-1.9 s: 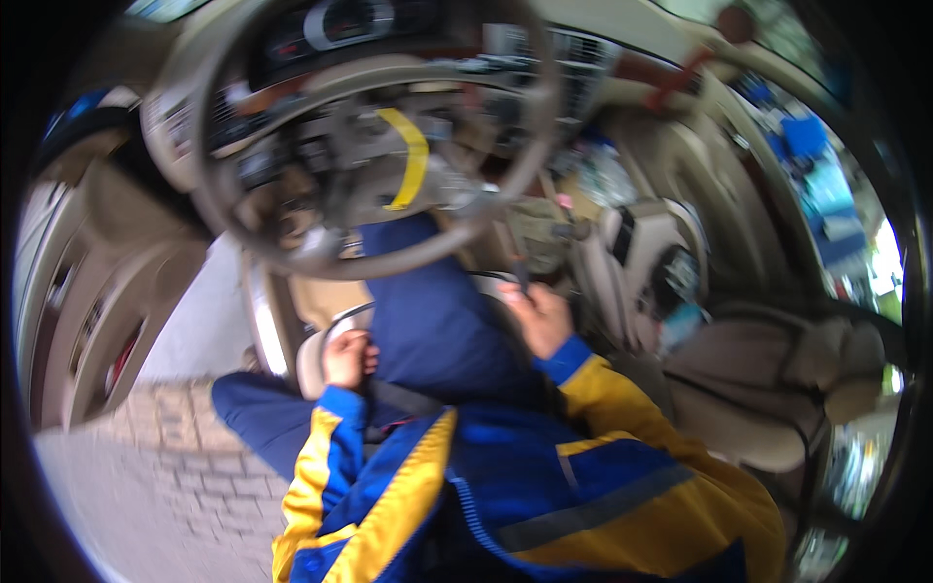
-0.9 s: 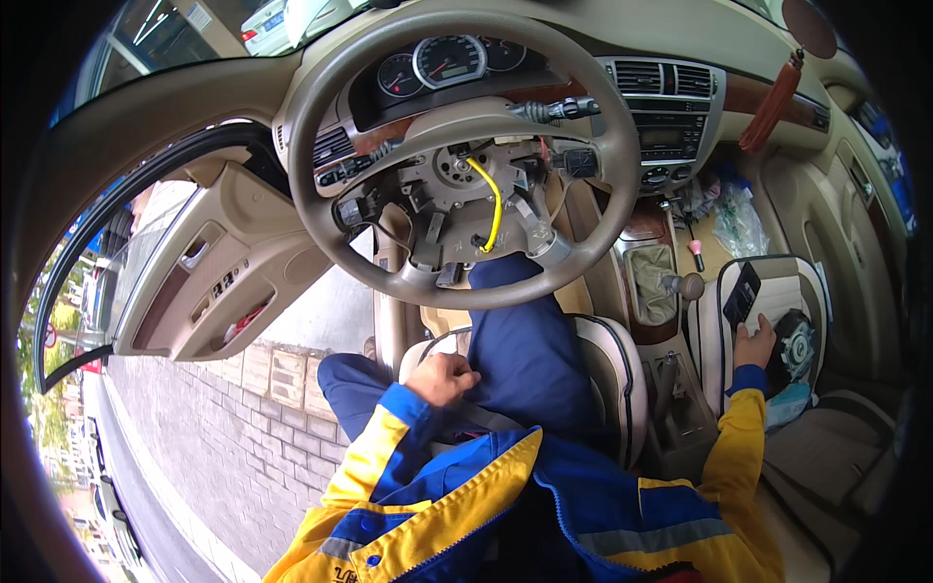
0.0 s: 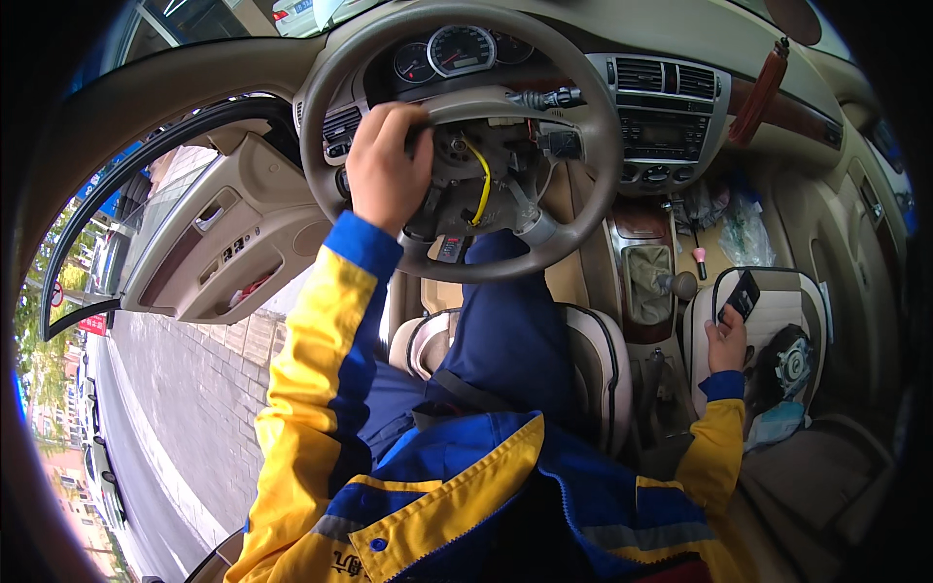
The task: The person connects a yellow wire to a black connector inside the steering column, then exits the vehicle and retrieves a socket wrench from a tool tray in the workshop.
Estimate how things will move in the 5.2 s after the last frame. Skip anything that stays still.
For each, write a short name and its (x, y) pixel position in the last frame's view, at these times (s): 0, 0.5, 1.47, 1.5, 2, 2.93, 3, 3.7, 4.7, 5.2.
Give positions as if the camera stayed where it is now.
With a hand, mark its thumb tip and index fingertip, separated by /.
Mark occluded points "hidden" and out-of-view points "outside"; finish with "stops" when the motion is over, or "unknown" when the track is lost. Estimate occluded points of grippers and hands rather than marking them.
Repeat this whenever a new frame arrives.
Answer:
thin metal pick tool: hidden hidden hidden hidden hidden (507, 179) (509, 176) (518, 164) (515, 157) (507, 162)
left hand: (427, 135)/(427, 121) (486, 136)/(481, 129) (471, 124)/(475, 126) (468, 124)/(472, 125) (484, 126)/(485, 122) (500, 123)/(503, 125) (500, 122)/(503, 126) (501, 125)/(505, 127) (500, 123)/(505, 129) (472, 131)/(480, 145)
right hand: (709, 324)/(724, 307) (701, 325)/(715, 309) (765, 326)/(771, 320) (771, 332)/(776, 326) (747, 363)/(763, 359) (531, 217)/(531, 198) (532, 214)/(530, 196) (536, 194)/(530, 162) (534, 190)/(528, 163) (530, 182)/(521, 161)

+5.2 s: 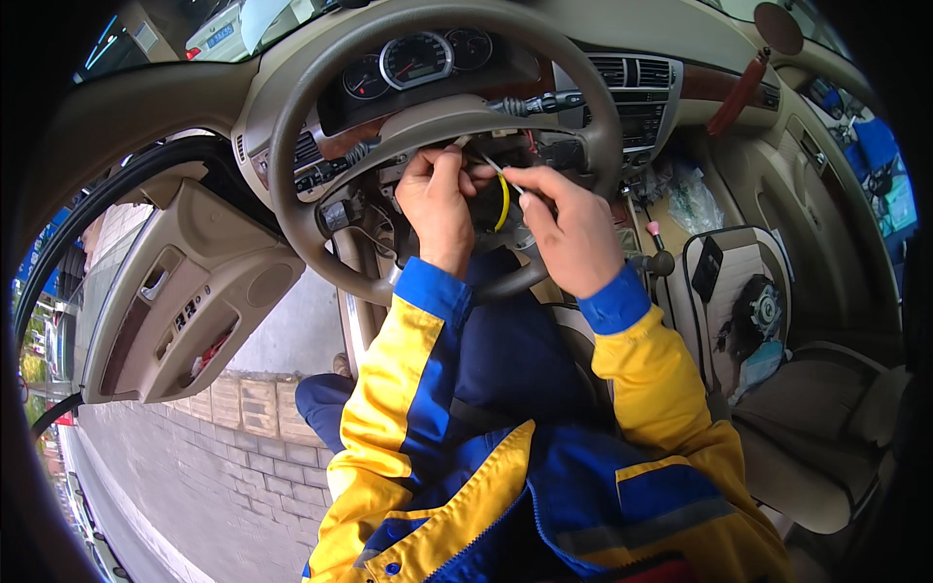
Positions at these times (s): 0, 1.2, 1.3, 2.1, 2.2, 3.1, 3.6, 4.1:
thin metal pick tool: (504, 176) (530, 316) (532, 318) (529, 316) (529, 315) hidden hidden hidden
yellow wire: (506, 194) (501, 177) (498, 169) (490, 196) (490, 196) (461, 160) (495, 192) (491, 170)
small white wire connector: (462, 141) (496, 174) (496, 171) (485, 184) (485, 184) (508, 133) (504, 153) (498, 154)
left hand: (453, 146)/(462, 160) (531, 198)/(497, 181) (530, 186)/(511, 175) (407, 288)/(397, 260) (420, 285)/(407, 255) (560, 203)/(533, 153) (591, 206)/(547, 145) (531, 232)/(498, 175)
right hand: (532, 195)/(518, 174) (528, 341)/(532, 347) stops

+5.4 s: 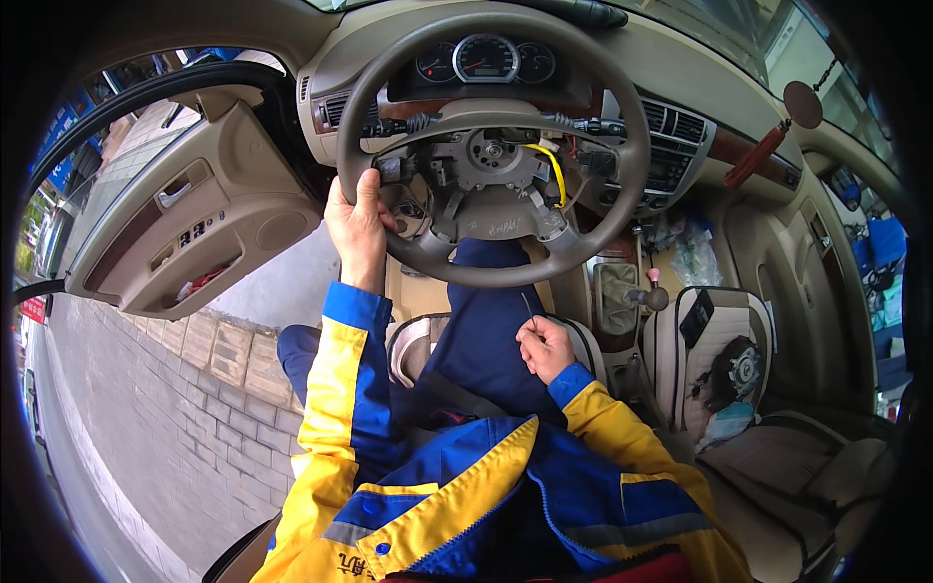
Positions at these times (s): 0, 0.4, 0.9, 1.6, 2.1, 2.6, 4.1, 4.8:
yellow wire: (557, 169) (557, 169) (557, 169) (557, 169) (516, 144) (560, 172) (559, 164) (537, 177)
left hand: (369, 170)/(371, 184) (353, 173)/(368, 191) (350, 186)/(378, 200) (353, 201)/(386, 207) stops
right hand: (520, 332)/(522, 342) (520, 333)/(522, 341) (519, 332)/(521, 341) (519, 333)/(521, 338) (528, 133)/(528, 117) (533, 124)/(541, 109) (540, 120)/(549, 115) (695, 242)/(692, 238)

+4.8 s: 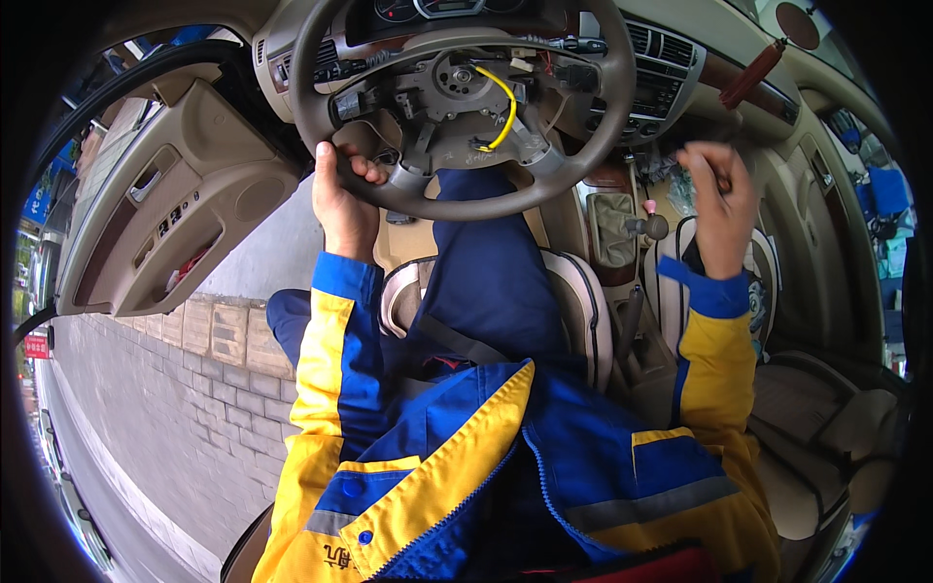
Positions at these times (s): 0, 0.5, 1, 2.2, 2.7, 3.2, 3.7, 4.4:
car door with beige inner panel: (165, 204) (165, 204) (165, 204) (165, 204) (165, 204) (101, 292) (109, 296) (142, 269)
left hand: (320, 147)/(352, 150) (323, 142)/(352, 150) (327, 143)/(353, 149) (298, 397)/(291, 378) (279, 417)/(279, 412) (273, 457)/(290, 460) (73, 452)/(79, 446) (77, 409)/(79, 410)
right hand: (694, 162)/(691, 159) (706, 336)/(705, 330) (696, 299)/(698, 290) (377, 402)/(387, 387) (262, 381)/(264, 368) (50, 312)/(40, 310) (64, 344)/(58, 325) (143, 390)/(146, 388)

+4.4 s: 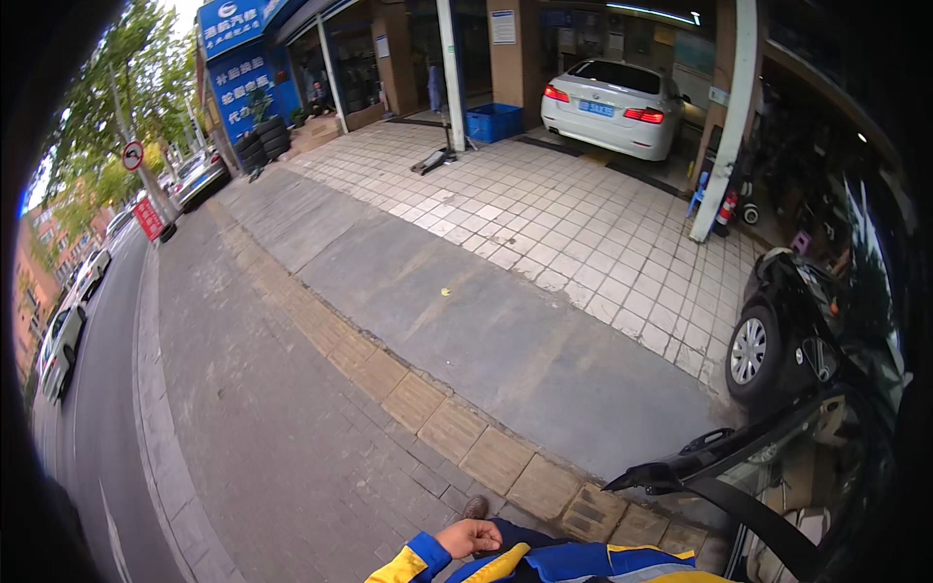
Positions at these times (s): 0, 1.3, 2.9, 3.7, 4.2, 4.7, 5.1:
left hand: (491, 541)/(492, 542) (530, 244)/(530, 242) (745, 212)/(743, 211) (813, 148)/(813, 150) (805, 141)/(804, 142) (795, 193)/(793, 193) (792, 197)/(790, 197)
right hand: (623, 544)/(628, 542) (595, 374)/(591, 383) (799, 252)/(798, 253) (812, 227)/(812, 228) (808, 223)/(808, 225) (816, 213)/(816, 214) (822, 205)/(822, 206)

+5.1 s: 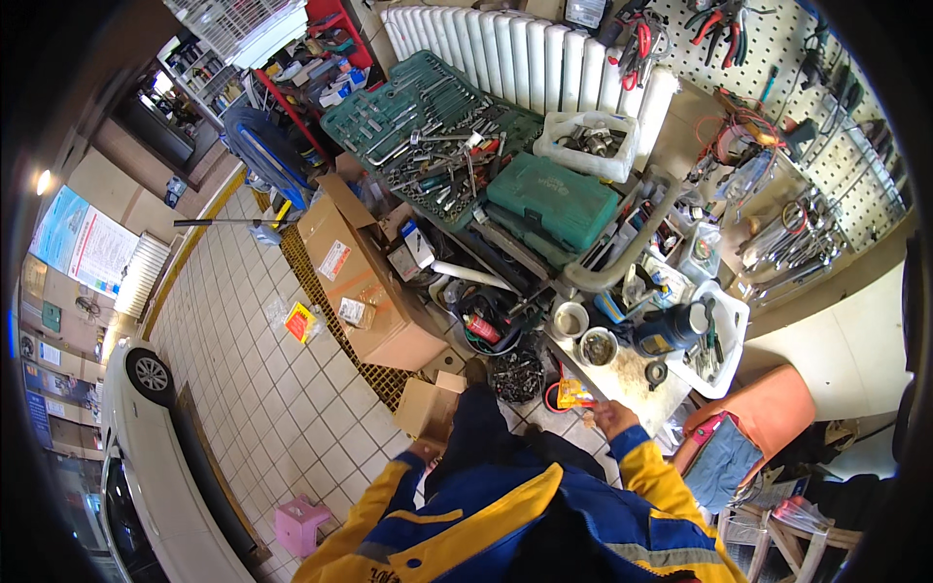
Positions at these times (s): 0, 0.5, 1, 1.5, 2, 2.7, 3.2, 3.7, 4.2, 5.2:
ratchet wrench with black handle: hidden (491, 145) (520, 157) (511, 138) stops
white plastic tub of tools: (588, 144) (588, 144) (588, 144) (588, 144) (588, 144) (587, 129) (552, 151) (563, 182) (557, 169) (557, 169)
dark deep socket: hidden hidden hidden hidden hidden hidden hidden hidden (541, 174) (527, 139)
left hand: (434, 459)/(428, 461) (434, 327)/(432, 333) (379, 332)/(379, 338) (392, 305)/(391, 313) (421, 278)/(417, 283) (414, 333)/(410, 340) (496, 175)/(498, 173) (536, 203)/(537, 193) (544, 183)/(544, 168) (515, 134)/(516, 133)
right hand: (596, 417)/(594, 411) (509, 220)/(509, 216) (517, 158)/(534, 156) (517, 136)/(520, 138) (581, 177)/(589, 170) (623, 168)/(627, 173) (596, 217)/(615, 230) (632, 260)/(660, 257) (636, 271)/(661, 263) (640, 268)/(659, 263)

